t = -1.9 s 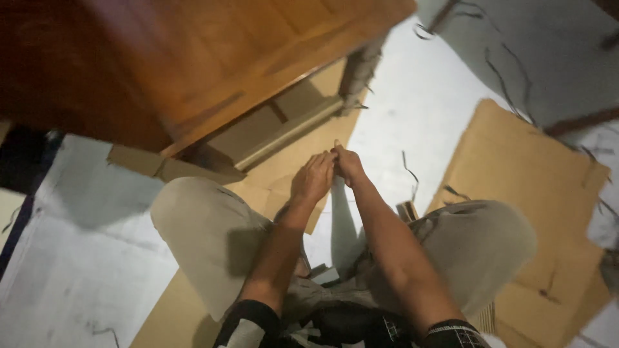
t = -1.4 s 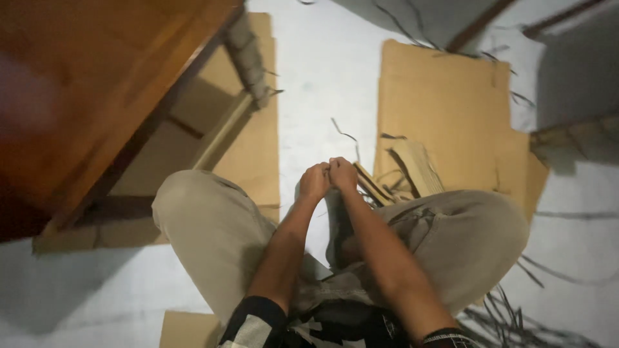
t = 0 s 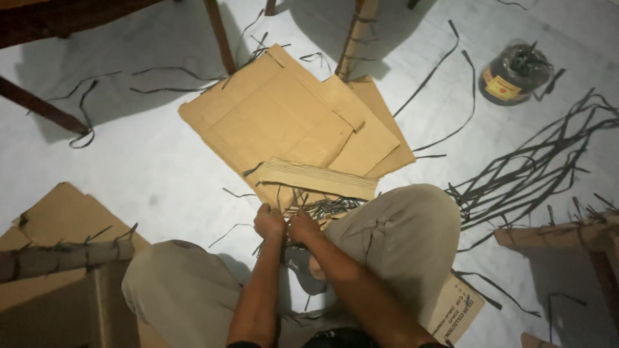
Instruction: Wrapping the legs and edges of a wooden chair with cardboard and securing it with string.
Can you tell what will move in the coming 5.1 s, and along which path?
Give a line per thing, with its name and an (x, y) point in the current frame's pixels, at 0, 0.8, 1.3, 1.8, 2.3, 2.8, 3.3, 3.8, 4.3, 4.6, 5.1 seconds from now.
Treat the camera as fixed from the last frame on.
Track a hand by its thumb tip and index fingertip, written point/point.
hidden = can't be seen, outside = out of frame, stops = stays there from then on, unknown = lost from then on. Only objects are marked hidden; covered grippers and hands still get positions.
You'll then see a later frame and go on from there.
short black string: hidden (289, 206) (263, 192) (227, 220) (191, 260) (189, 304) (175, 322) (159, 319) (170, 289) (139, 295) (110, 305)
left hand: (273, 211)/(273, 208) (266, 208)/(262, 204) (261, 194)/(251, 189) (235, 238)/(229, 234) (226, 281)/(222, 279) (180, 318)/(181, 312) (163, 319)/(162, 314) (141, 322)/(139, 320) (97, 322)/(98, 316) (119, 308)/(95, 304) (99, 309)/(123, 304)
right hand: (289, 226)/(293, 226) (288, 213)/(292, 218) (269, 196)/(269, 195) (226, 221)/(224, 219) (178, 268)/(181, 269) (171, 299)/(174, 303) (170, 323)/(174, 324) (159, 322)/(162, 317) (161, 285)/(162, 284) (133, 294)/(134, 294) (102, 304)/(109, 302)

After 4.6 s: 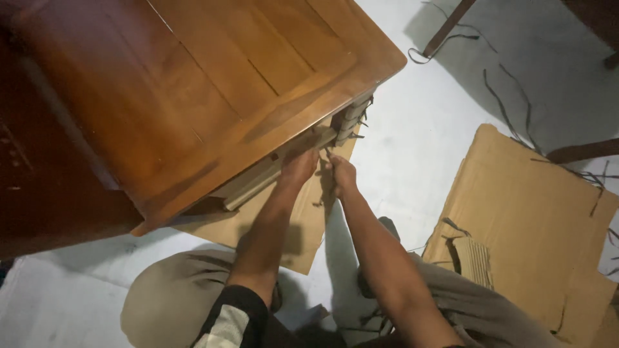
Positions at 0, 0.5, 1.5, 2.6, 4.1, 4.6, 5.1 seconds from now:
short black string: (331, 161) (320, 145) (330, 139) (327, 138) (332, 152) (330, 149) (326, 143)
left hand: (316, 151)/(314, 132) (319, 140)/(315, 151) (317, 145)/(319, 144) (326, 139)/(321, 141) (327, 145)/(328, 142) (334, 142)/(327, 145) (324, 144)/(318, 149)
right hand: (331, 157)/(329, 156) (322, 140)/(326, 144) (335, 133)/(333, 139) (336, 145)/(335, 133) (336, 157)/(332, 158) (332, 162)/(331, 152) (336, 147)/(331, 142)

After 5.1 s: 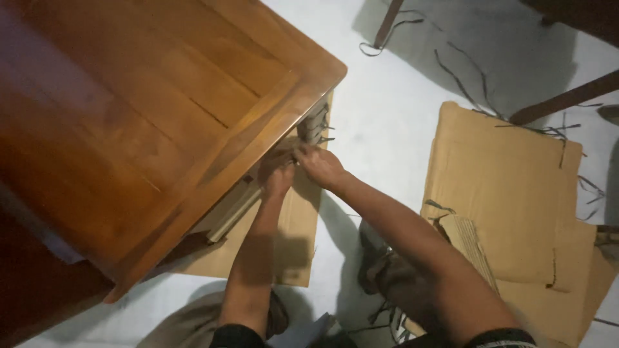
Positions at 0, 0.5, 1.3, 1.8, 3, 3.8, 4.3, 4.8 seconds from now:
short black string: (294, 158) (296, 155) (296, 141) (293, 148) stops
left hand: (292, 159)/(287, 165) (296, 155)/(297, 153) (292, 150)/(287, 161) (294, 140)/(288, 154) (275, 151)/(275, 154) (288, 154)/(294, 141) (293, 150)/(290, 150) (298, 154)/(286, 148)
right hand: (304, 160)/(299, 156) (299, 154)/(300, 153) (301, 144)/(301, 140) (297, 151)/(297, 152) (306, 150)/(303, 149) (293, 154)/(291, 148) (296, 150)/(297, 148) (300, 149)/(304, 146)

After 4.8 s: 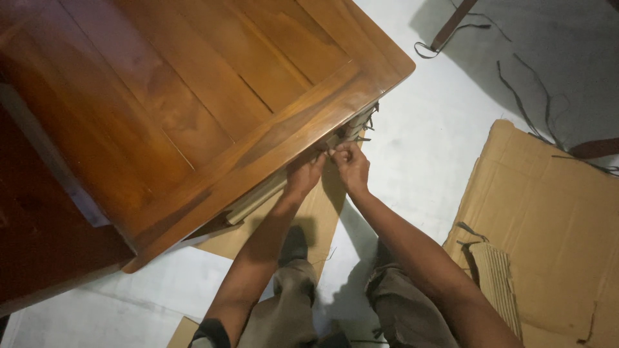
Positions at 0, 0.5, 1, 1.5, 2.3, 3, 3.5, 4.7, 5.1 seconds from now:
left hand: (329, 157)/(318, 149) (327, 157)/(317, 154) (330, 155)/(320, 154) (325, 156)/(317, 153) (324, 155)/(323, 152) (329, 153)/(323, 159) (320, 158)/(319, 154) (362, 168)/(365, 156) (507, 218)/(521, 207)
right hand: (333, 153)/(338, 150) (333, 152)/(333, 150) (333, 153)/(331, 153) (330, 156)/(328, 152) (328, 155)/(327, 150) (330, 161)/(333, 156) (334, 165)/(335, 162) (415, 232)/(415, 225) (493, 290)/(490, 286)

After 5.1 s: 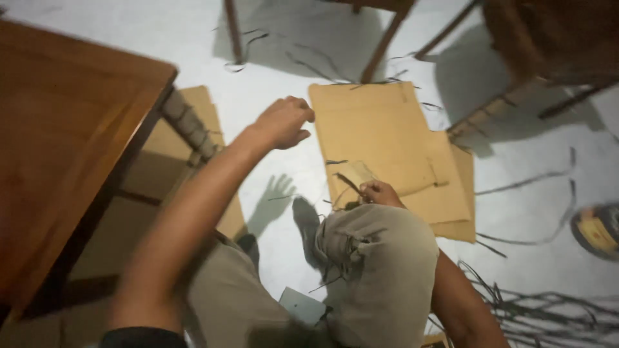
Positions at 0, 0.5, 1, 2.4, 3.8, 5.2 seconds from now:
short black string: hidden hidden hidden (341, 218) (262, 222) (199, 231)
left hand: (306, 133)/(309, 123) (359, 192)/(358, 190) (326, 229)/(316, 208) (337, 231)/(338, 222) (239, 206)/(237, 205) (208, 234)/(212, 237)
right hand: (362, 191)/(362, 190) (463, 170)/(463, 168) (397, 190)/(396, 183) (346, 220)/(350, 215) (277, 230)/(275, 232) (196, 233)/(197, 231)

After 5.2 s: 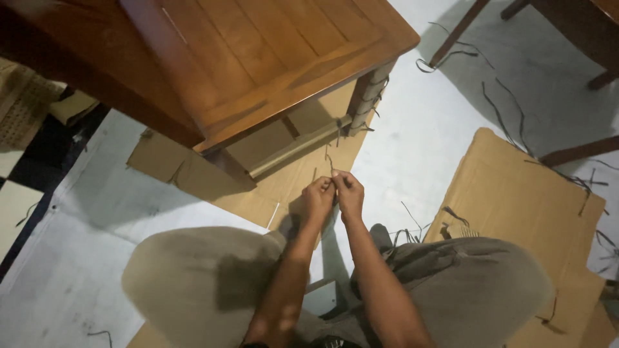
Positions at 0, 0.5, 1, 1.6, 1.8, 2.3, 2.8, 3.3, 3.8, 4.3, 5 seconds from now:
short black string: (333, 174) (330, 169) (312, 155) (312, 151) (310, 149) (312, 143) (312, 136) (315, 135) (312, 142) stops
left hand: (336, 181)/(334, 185) (324, 175)/(326, 171) (302, 139)/(303, 143) (309, 121)/(305, 126) (306, 127)/(307, 137) (307, 131)/(304, 132) (303, 144)/(301, 158) (305, 141)/(304, 144) (312, 140)/(309, 154) (309, 133)/(307, 130) (294, 135)/(306, 125)
right hand: (333, 174)/(334, 173) (332, 163)/(331, 163) (318, 150)/(316, 144) (312, 149)/(311, 141) (313, 147)/(310, 145) (318, 149)/(316, 154) (309, 122)/(309, 125) (324, 119)/(316, 122) (320, 139)/(313, 141) (314, 150)/(314, 157) (315, 147)/(314, 144)

